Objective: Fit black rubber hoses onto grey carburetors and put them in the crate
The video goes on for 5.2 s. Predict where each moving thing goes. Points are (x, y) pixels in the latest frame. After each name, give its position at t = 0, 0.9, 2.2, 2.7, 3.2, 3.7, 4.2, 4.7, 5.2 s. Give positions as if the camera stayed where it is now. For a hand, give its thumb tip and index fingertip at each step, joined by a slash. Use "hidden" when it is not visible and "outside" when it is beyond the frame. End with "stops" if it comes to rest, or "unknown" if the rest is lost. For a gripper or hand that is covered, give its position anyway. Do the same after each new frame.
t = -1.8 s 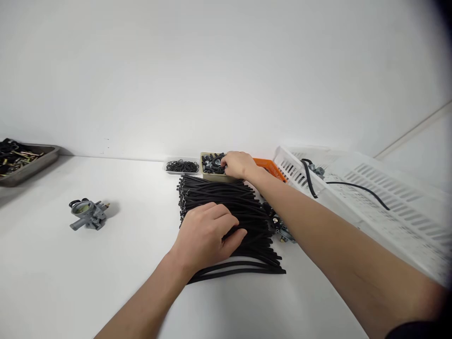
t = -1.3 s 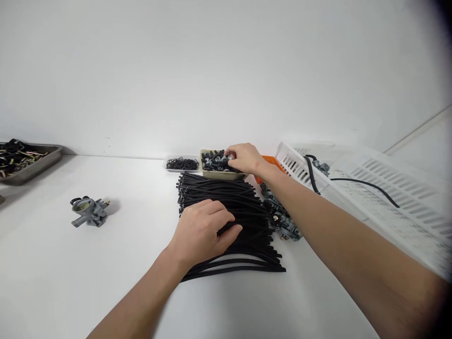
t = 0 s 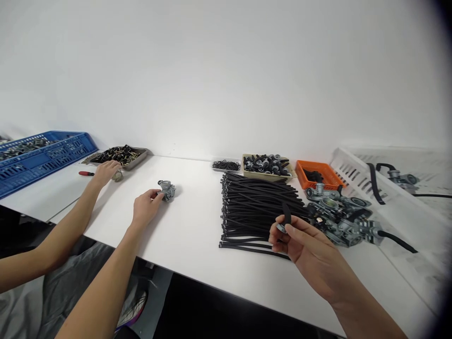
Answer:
grey metal carburetor: (167, 191) (245, 195) (235, 187) (237, 190) (238, 197) stops
short curved black rubber hose with metal cap: (285, 218) hidden (243, 166) (246, 169) (249, 175) (246, 173) stops
left hand: (163, 193)/(162, 193) (257, 207)/(241, 176) (245, 192)/(234, 182) (246, 195)/(237, 184) (245, 199)/(242, 188) (241, 196)/(241, 189) stops
right hand: (284, 223)/(279, 222) (257, 178)/(257, 178) (241, 172)/(236, 171) (242, 175)/(238, 174) (244, 183)/(241, 176) (241, 181)/(239, 179) (239, 183)/(237, 178) (240, 184)/(237, 180) (237, 184)/(239, 182)

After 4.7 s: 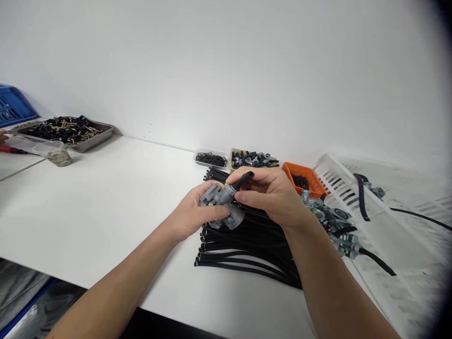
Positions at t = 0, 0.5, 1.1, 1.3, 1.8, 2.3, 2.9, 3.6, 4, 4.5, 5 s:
grey metal carburetor: (222, 205) (222, 204) (215, 195) (215, 195) (217, 194) (215, 193) (222, 199) (215, 196) (220, 200) (219, 198) (217, 196)
short curved black rubber hose with metal cap: (240, 183) (238, 183) (234, 170) (235, 172) (234, 167) (233, 173) (242, 186) (236, 178) (238, 185) (236, 174) (237, 172)
left hand: (231, 209)/(227, 197) (231, 208)/(226, 197) (229, 196)/(218, 191) (229, 196)/(219, 190) (227, 195)/(219, 186) (225, 194)/(215, 188) (234, 205)/(226, 192) (227, 198)/(216, 190) (231, 204)/(221, 194) (230, 202)/(220, 193) (229, 197)/(220, 189)
right hand: (231, 194)/(227, 186) (226, 195)/(228, 189) (215, 181)/(223, 183) (212, 179)/(228, 187) (243, 177)/(237, 153) (245, 176)/(240, 173) (243, 169)/(241, 165) (241, 175)/(246, 184) (237, 191)/(229, 172) (225, 196)/(227, 192) (221, 198)/(228, 185)

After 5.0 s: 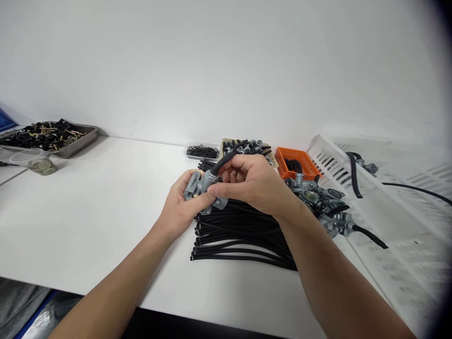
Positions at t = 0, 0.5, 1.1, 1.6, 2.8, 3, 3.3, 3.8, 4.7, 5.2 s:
grey metal carburetor: (205, 190) (207, 193) (207, 197) (205, 209) (204, 193) (203, 193) (204, 191) (208, 205) (204, 200) (202, 191)
short curved black rubber hose with metal cap: (222, 163) (224, 166) (227, 171) (223, 178) (214, 161) (214, 159) (216, 159) (225, 171) (217, 166) (217, 162)
left hand: (217, 190)/(208, 182) (216, 194)/(212, 182) (216, 198)/(218, 184) (213, 207)/(234, 180) (214, 193)/(214, 185) (214, 191)/(215, 183) (214, 190)/(214, 184) (214, 203)/(226, 187) (210, 195)/(210, 180) (214, 183)/(208, 184)
right hand: (206, 191)/(214, 177) (207, 189)/(206, 175) (206, 191)/(202, 176) (211, 201)/(195, 189) (199, 182)/(201, 172) (199, 182)/(200, 174) (202, 179)/(200, 171) (206, 195)/(196, 184) (196, 185)/(195, 189) (198, 175)/(208, 192)

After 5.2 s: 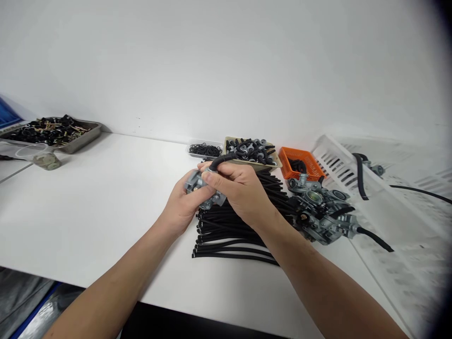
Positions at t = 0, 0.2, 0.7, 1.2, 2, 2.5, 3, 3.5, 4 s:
grey metal carburetor: (205, 189) (200, 186) (210, 194) (207, 197) (201, 184) (255, 224) (363, 269) (359, 256) hidden
short curved black rubber hose with metal cap: (221, 160) (218, 161) (225, 167) (215, 162) (219, 163) (302, 223) (403, 268) (410, 256) hidden
left hand: (218, 181)/(212, 182) (214, 180)/(206, 180) (219, 190)/(220, 176) (214, 190)/(213, 176) (218, 187)/(208, 176) (247, 245)/(241, 178) (233, 207)/(228, 177) (231, 203)/(226, 183) (233, 203)/(227, 188)
right hand: (202, 172)/(211, 190) (202, 172)/(209, 188) (206, 176)/(196, 174) (205, 176)/(195, 175) (204, 189)/(209, 157) (268, 219)/(259, 205) (365, 257)/(355, 249) (367, 243)/(356, 258) unknown

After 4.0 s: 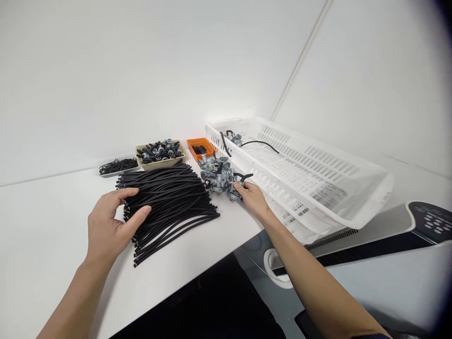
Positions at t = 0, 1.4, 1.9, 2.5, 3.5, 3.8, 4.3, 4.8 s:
left hand: (145, 202)/(138, 193) (146, 201)/(140, 194) (147, 202)/(143, 197) (148, 202)/(143, 199) (135, 198)/(131, 194) (147, 205)/(140, 196) (150, 207)/(151, 206) (160, 211)/(155, 204)

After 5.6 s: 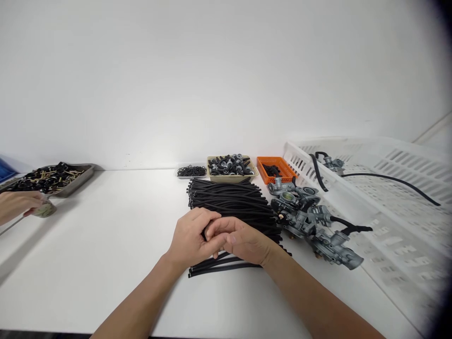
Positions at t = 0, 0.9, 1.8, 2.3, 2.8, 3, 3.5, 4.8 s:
right hand: (226, 240)/(209, 237) (228, 232)/(212, 229) (211, 221)/(221, 196) (210, 221)/(220, 197) (210, 221)/(219, 198) (212, 219)/(219, 198) (214, 216)/(220, 199) (225, 210)/(218, 207)

